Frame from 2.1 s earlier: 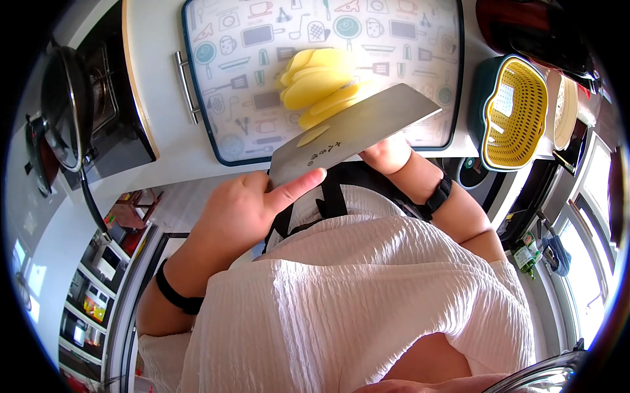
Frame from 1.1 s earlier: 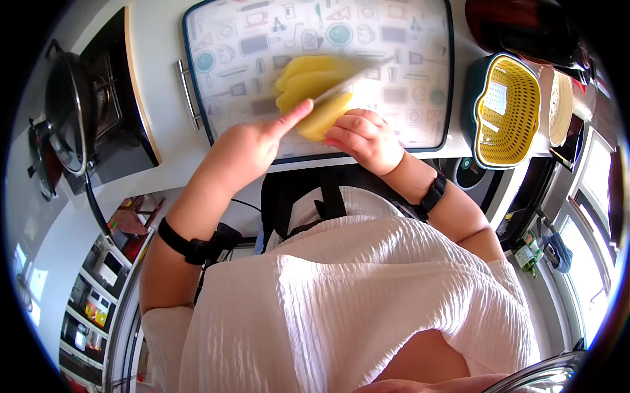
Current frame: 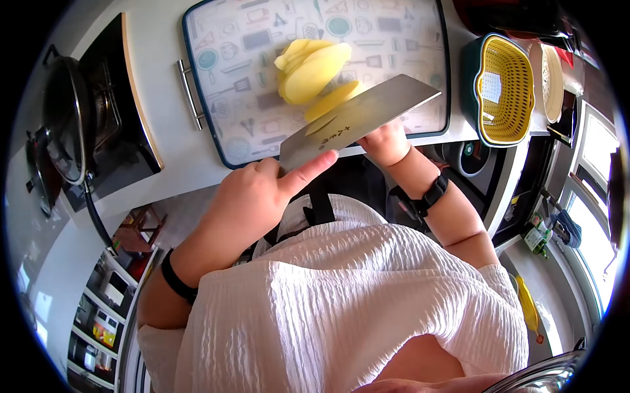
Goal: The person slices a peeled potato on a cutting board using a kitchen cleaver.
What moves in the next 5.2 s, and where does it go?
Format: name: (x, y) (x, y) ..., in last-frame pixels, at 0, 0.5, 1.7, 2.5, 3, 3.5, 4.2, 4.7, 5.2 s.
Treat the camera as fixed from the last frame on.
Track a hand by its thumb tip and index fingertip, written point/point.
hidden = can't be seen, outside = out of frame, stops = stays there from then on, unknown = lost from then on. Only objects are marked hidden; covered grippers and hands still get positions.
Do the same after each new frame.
steel kitchen cleaver: (356, 118) (355, 120) (362, 85) (362, 119) stops
left hand: (277, 182)/(324, 155) (278, 191)/(327, 155) (295, 135)/(337, 106) (279, 189)/(326, 158) (278, 191)/(326, 157) (282, 185)/(330, 151) (282, 178)/(320, 151) (278, 192)/(319, 160) (278, 192)/(325, 158)

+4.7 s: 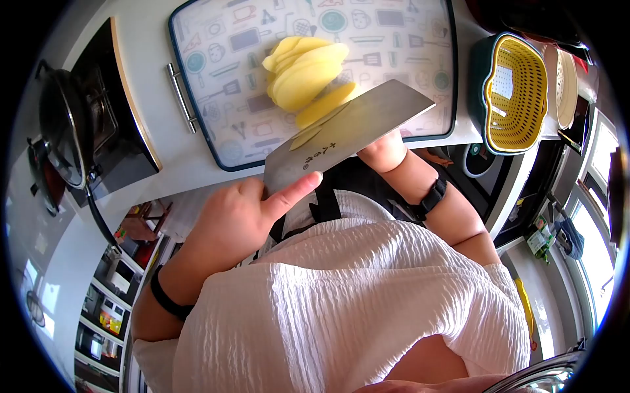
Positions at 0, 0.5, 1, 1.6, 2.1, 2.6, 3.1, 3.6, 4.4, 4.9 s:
steel kitchen cleaver: (346, 130) (347, 129) (351, 123) (346, 131) (343, 104) (341, 130) (343, 134) (344, 135) (355, 115) (359, 94)
left hand: (265, 203)/(305, 174) (265, 203)/(310, 171) (275, 191)/(312, 166) (267, 204)/(311, 175) (273, 163)/(312, 137) (266, 203)/(300, 177) (266, 208)/(313, 182) (267, 211)/(313, 185) (275, 179)/(317, 152) (288, 146)/(330, 123)

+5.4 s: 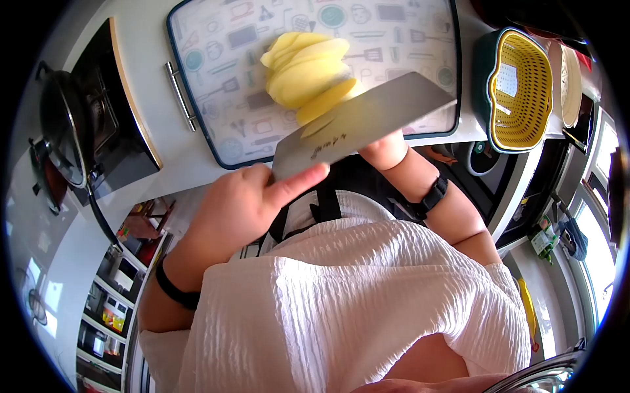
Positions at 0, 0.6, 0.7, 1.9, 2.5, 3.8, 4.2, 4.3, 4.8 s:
steel kitchen cleaver: (360, 120) (349, 126) (349, 124) (363, 67) (354, 124) (358, 95) (361, 123) stops
left hand: (283, 188)/(315, 166) (269, 199)/(311, 170) (269, 197)/(310, 167) (272, 147)/(311, 110) (266, 198)/(316, 169) (277, 149)/(317, 127) (279, 194)/(321, 170) (277, 197)/(321, 170) (275, 188)/(322, 161)

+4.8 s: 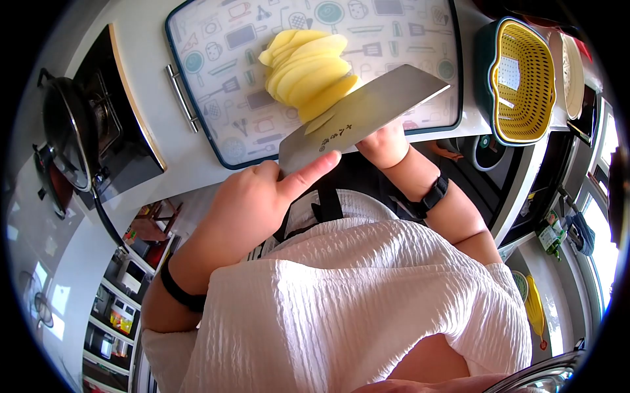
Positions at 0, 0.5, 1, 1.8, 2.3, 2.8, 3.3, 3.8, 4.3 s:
steel kitchen cleaver: (360, 113) (364, 86) (365, 81) (361, 116) (364, 111) (367, 99) (368, 76) (259, 74) (205, 136)
peeled potato: (330, 98) (331, 101) (333, 104) (333, 100) (332, 100) (331, 96) (331, 99) (331, 102) (317, 86)
left hand: (276, 186)/(323, 157) (288, 143)/(332, 115) (276, 151)/(317, 121) (275, 189)/(323, 162) (277, 183)/(325, 153) (291, 160)/(336, 133) (293, 133)/(335, 101) (221, 169)/(210, 129) (204, 209)/(176, 185)
right hand: (344, 125)/(335, 110) (338, 128)/(333, 115) (340, 128)/(333, 116) (345, 126)/(336, 109) (344, 130)/(336, 113) (343, 128)/(335, 115) (334, 122)/(331, 111) (337, 125)/(336, 115) (337, 112)/(329, 92)

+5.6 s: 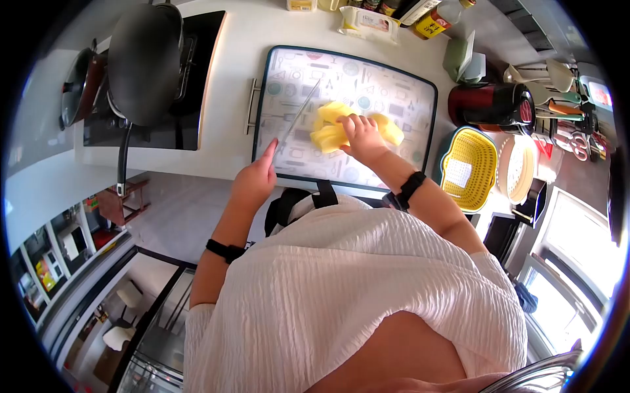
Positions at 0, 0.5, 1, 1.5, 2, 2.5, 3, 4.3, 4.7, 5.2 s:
steel kitchen cleaver: (300, 111) (310, 118) (303, 119) (293, 114) (286, 113) (287, 113) (299, 111) (359, 155) stops
pile of potato slices: (333, 130) (332, 151) (343, 145) (336, 118) (332, 116) (342, 94) stops
peeled potato: (388, 130) (388, 130) (388, 130) (388, 130) (388, 130) (388, 130) (359, 147) (348, 147) stops
left hand: (270, 167)/(274, 138) (267, 160)/(279, 135) (258, 159)/(271, 134) (256, 159)/(263, 130) (258, 162)/(261, 133) (257, 163)/(258, 135) (265, 156)/(269, 128) (305, 163)/(341, 161) (309, 160)/(345, 158) (304, 165)/(342, 162)
right hand: (342, 147)/(340, 122) (339, 161)/(333, 143) (348, 159)/(347, 142) (344, 136)/(332, 102) (343, 131)/(331, 93) (353, 104)/(360, 67) (361, 162)/(354, 139) (345, 175)/(346, 166) stops

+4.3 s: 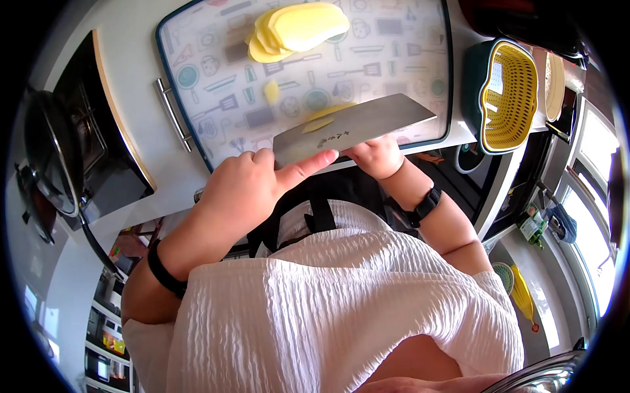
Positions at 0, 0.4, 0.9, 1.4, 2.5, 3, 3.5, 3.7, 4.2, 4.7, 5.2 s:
steel kitchen cleaver: (350, 128) (352, 118) (347, 129) (362, 114) (349, 136) (360, 120) (346, 138) (348, 140) (348, 140) (363, 128) (351, 140)
left hand: (272, 172)/(324, 152) (277, 161)/(330, 140) (272, 176)/(327, 156) (285, 155)/(342, 137) (265, 185)/(318, 165) (281, 168)/(334, 147) (259, 190)/(310, 170) (261, 196)/(311, 174) (261, 196)/(312, 173) (279, 176)/(331, 157) (262, 198)/(312, 174)
right hand: (341, 148)/(337, 137) (339, 148)/(336, 136) (345, 146)/(340, 135) (345, 144)/(339, 135) (353, 143)/(346, 134) (351, 144)/(344, 134) (356, 143)/(348, 133) (356, 143)/(347, 134) (355, 140)/(348, 129) (354, 145)/(346, 134) (356, 143)/(349, 134)

